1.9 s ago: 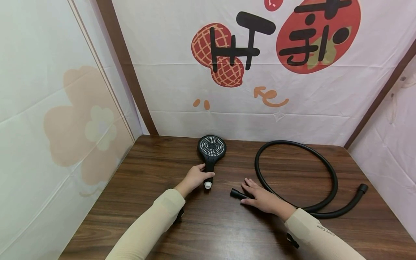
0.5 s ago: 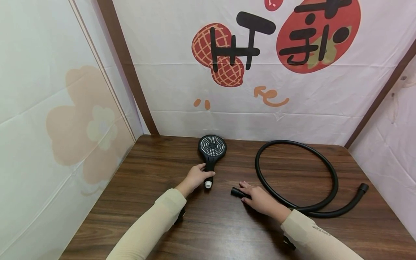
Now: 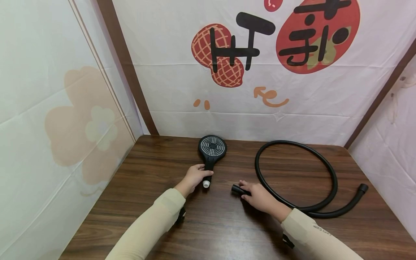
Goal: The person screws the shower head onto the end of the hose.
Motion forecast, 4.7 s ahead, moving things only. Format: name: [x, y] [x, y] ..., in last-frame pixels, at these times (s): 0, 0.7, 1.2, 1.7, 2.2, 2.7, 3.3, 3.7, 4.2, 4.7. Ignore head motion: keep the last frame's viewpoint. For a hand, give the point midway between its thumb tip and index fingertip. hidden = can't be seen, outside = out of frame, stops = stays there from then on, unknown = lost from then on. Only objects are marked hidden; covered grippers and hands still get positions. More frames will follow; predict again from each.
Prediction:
left hand: [200, 168] [203, 171] [203, 171] [206, 171] [206, 170] [206, 170] [206, 170] [208, 167] stops

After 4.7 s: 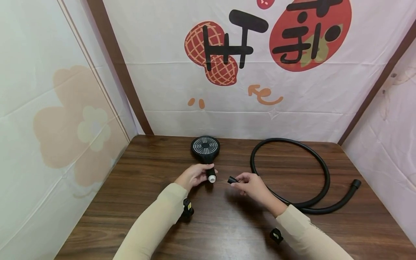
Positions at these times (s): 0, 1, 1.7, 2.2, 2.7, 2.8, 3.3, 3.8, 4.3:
black handheld shower head: [206, 153] [191, 146] [185, 145] [182, 147] [181, 146] stops
left hand: [204, 166] [203, 162] [201, 162] [199, 163] [198, 162] [198, 162] [198, 160] stops

